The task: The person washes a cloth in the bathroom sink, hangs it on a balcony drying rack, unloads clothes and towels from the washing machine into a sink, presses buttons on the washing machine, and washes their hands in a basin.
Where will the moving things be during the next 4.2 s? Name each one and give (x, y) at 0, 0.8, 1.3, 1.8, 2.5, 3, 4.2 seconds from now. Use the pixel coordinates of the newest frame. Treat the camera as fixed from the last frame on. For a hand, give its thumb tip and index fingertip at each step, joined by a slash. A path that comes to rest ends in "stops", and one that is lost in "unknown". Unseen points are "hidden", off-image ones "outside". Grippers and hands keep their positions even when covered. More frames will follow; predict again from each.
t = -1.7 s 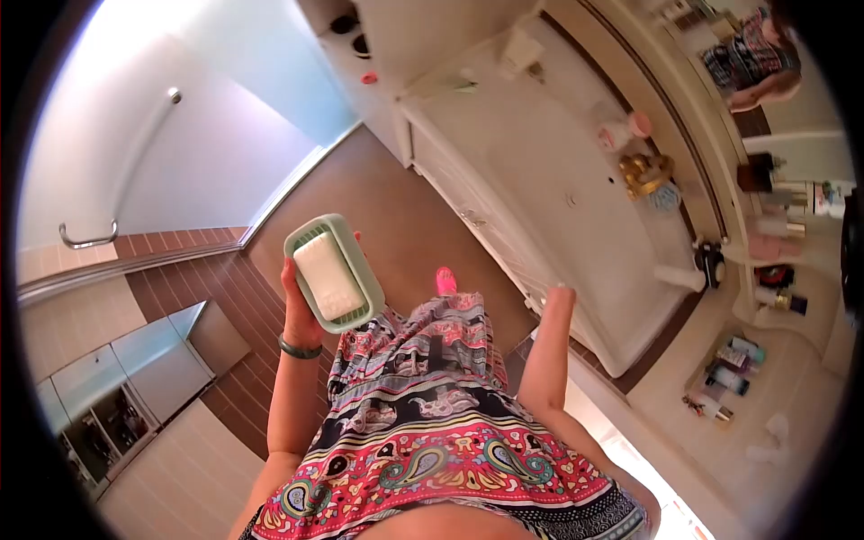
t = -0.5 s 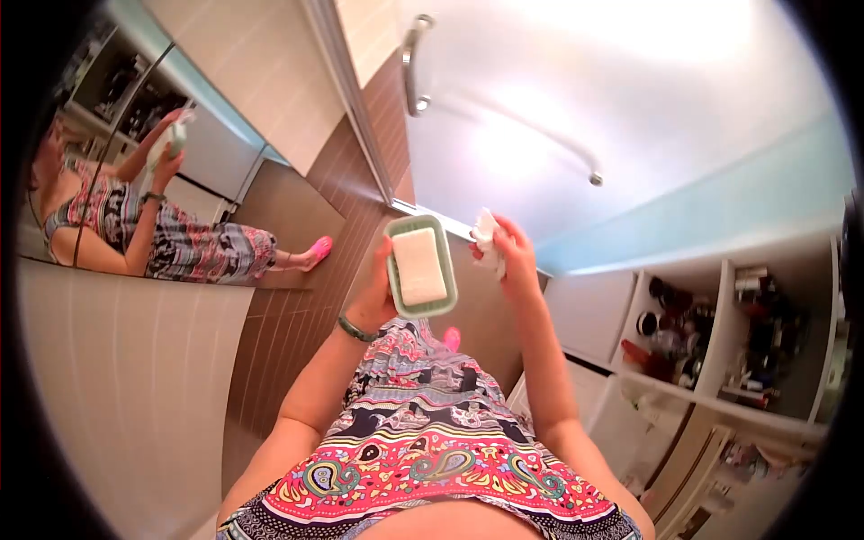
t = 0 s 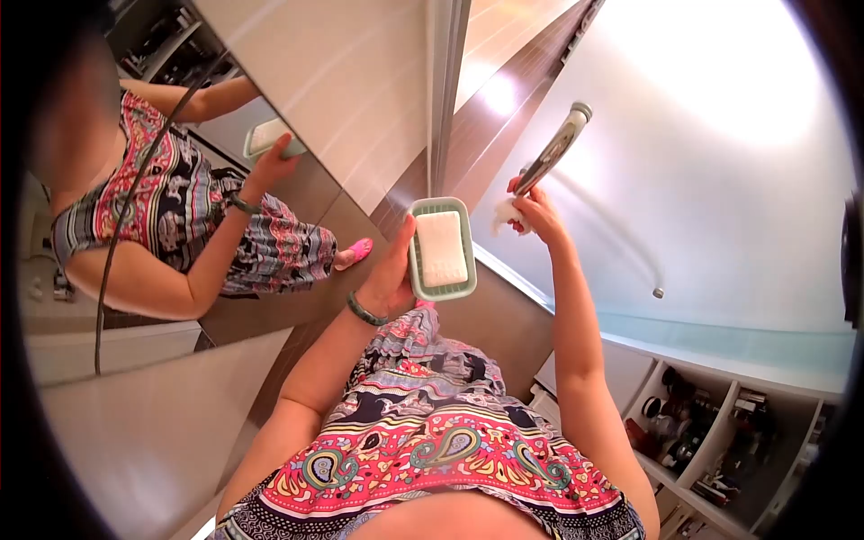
green soap dish with white soap: (441, 248) (530, 208) (681, 180) (675, 104) (640, 37) (616, 9) outside
small white cloth: (509, 216) (568, 351) (619, 404) (590, 277) (609, 67) (602, 6) outside
frosted glass door with metal handle: (628, 202) (736, 288) (786, 325) (758, 198) stops
left hand: (411, 214)/(450, 220) (501, 172)/(521, 191) (671, 141)/(668, 169) (666, 88)/(670, 115) (636, 19)/(642, 36) (607, 5)/(608, 14) outside
right hand: (517, 202)/(510, 189) (579, 346)/(575, 314) (614, 391)/(614, 374) (596, 283)/(592, 289) (648, 39)/(643, 42) (614, 16)/(626, 10) outside/(581, 1)

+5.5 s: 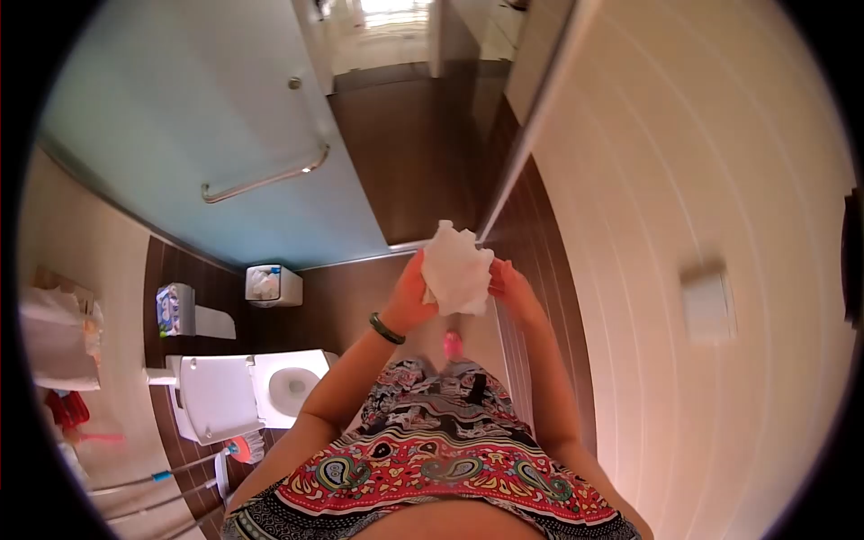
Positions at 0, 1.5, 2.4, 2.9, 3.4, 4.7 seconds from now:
small white cloth: (456, 270) (337, 85) (239, 68) (238, 79) hidden (234, 87)
frosted glass door with metal handle: (250, 142) (256, 121) (254, 109) stops
left hand: (417, 248)/(455, 245) (328, 80)/(332, 89) (232, 68)/(236, 70) (225, 76)/(229, 77) (232, 84)/(235, 83) (232, 97)/(233, 96)
right hand: (496, 266)/(484, 261) (331, 54)/(344, 74) (246, 50)/(244, 52) (234, 83)/(236, 86) (235, 90)/(238, 90) (229, 83)/(229, 84)

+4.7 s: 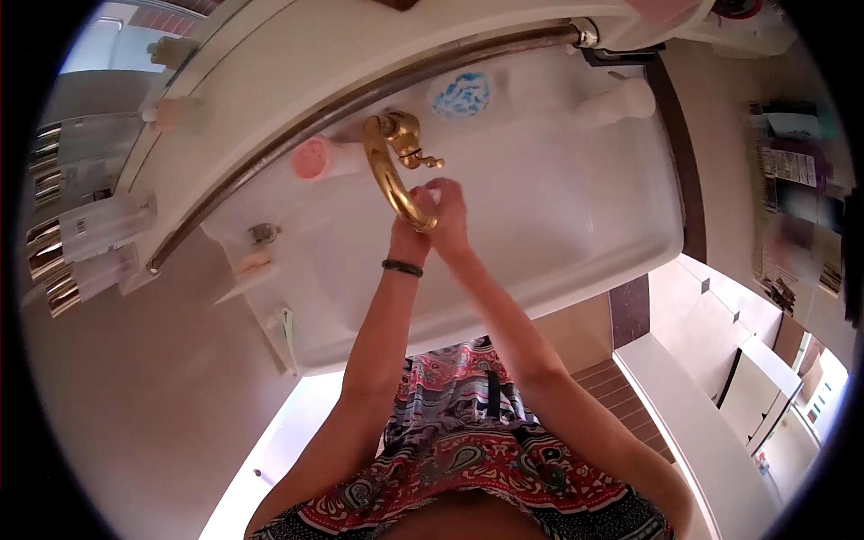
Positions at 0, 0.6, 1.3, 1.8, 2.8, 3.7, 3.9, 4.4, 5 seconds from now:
small white cloth: (432, 197) hidden hidden hidden (411, 373) (461, 351) (523, 389) (468, 424) (463, 420)
left hand: (408, 196)/(418, 188) (455, 216)/(472, 211) (392, 265)/(401, 253) (289, 325)/(290, 285) (404, 364)/(411, 346) (498, 352)/(494, 326) (517, 391)/(523, 366) (505, 456)/(517, 412) (444, 396)/(485, 380)
right hand: (420, 196)/(431, 179) (460, 202)/(462, 182) (499, 217)/(491, 216) (570, 281)/(553, 291) (429, 392)/(424, 374) (469, 442)/(468, 432) (535, 358)/(507, 337) (515, 374)/(486, 345) (545, 393)/(500, 419)

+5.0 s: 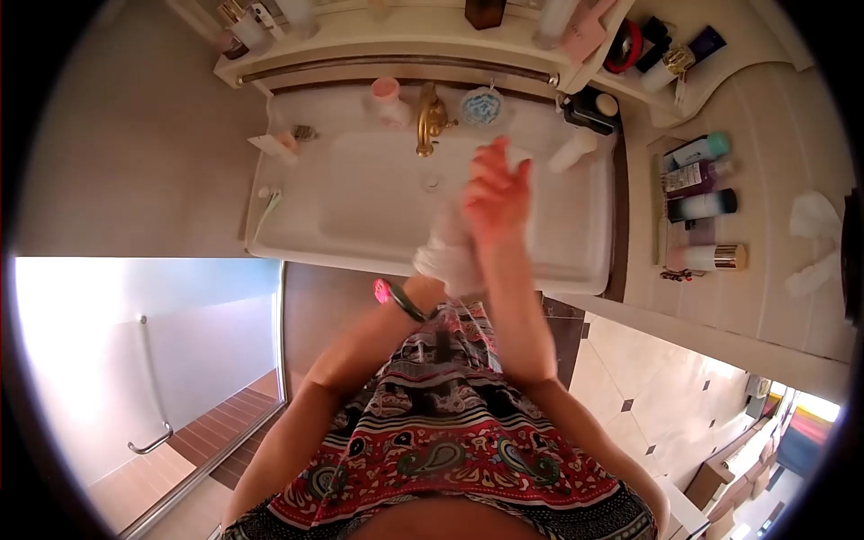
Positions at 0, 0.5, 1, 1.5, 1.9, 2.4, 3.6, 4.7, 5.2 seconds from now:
small white cloth: (450, 254) (432, 222) (484, 264) hidden hidden hidden hidden hidden hidden
frosted glass door with metal handle: (146, 371) (146, 371) (146, 371) (146, 371) (146, 371) (131, 329) hidden hidden hidden
left hand: (451, 203)/(489, 193) (422, 188)/(448, 184) (509, 299)/(503, 238) (421, 312)/(426, 289) (325, 332)/(311, 323) (297, 466)/(294, 469) (487, 475)/(486, 474) (577, 512)/(577, 510) (608, 526)/(609, 525)
right hand: (543, 148)/(519, 145) (456, 215)/(452, 214) (519, 239)/(498, 222) (610, 243)/(619, 239) (306, 291)/(304, 288) (163, 387)/(162, 383) outside (431, 499)/(431, 496) outside

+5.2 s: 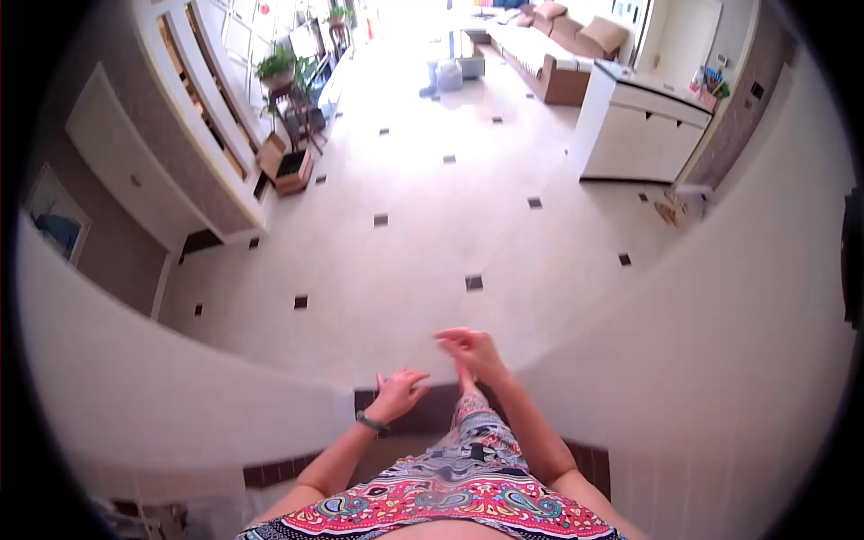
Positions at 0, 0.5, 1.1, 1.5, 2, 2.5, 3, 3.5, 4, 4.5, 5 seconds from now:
dark-framed sliding glass door: hidden (397, 6) (397, 6) (397, 6) (397, 6) (397, 6) (397, 6) (397, 6) (397, 6) (397, 6) outside

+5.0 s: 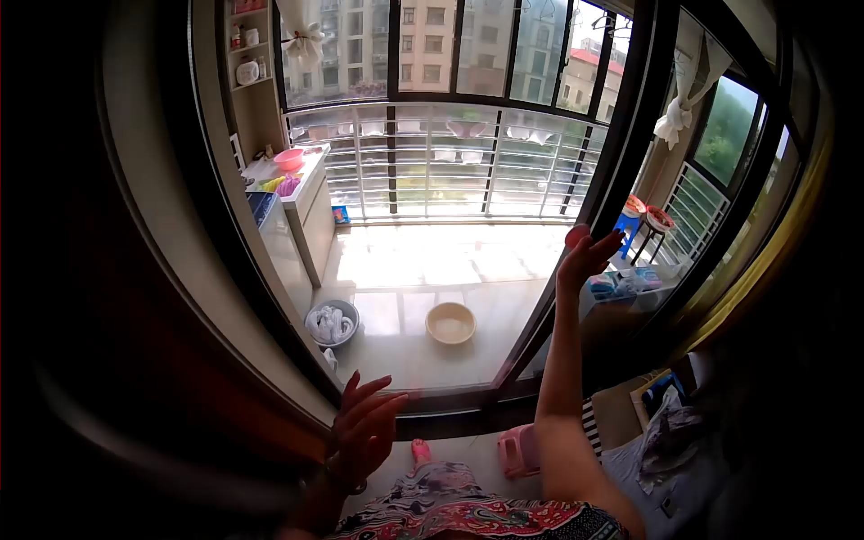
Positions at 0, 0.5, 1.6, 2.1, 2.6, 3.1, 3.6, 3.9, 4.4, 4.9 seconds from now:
dark-framed sliding glass door: (432, 216) (437, 152) (491, 193) (420, 152) hidden hidden hidden hidden hidden hidden
left hand: (393, 410)/(403, 402) (363, 256)/(366, 256) (359, 265)/(361, 252) (387, 199)/(392, 189) (351, 152)/(353, 143) (331, 155)/(334, 148) (312, 174)/(310, 170) (369, 142)/(370, 139) (463, 120)/(465, 120) (511, 120)/(514, 121)
right hand: (590, 237)/(621, 233) (586, 225)/(606, 212) (561, 253)/(564, 246) (474, 308)/(477, 309) (416, 266)/(420, 271) (386, 241)/(389, 245) (327, 212)/(329, 215) (420, 205)/(421, 209) (482, 175)/(482, 179) (532, 153)/(532, 155)

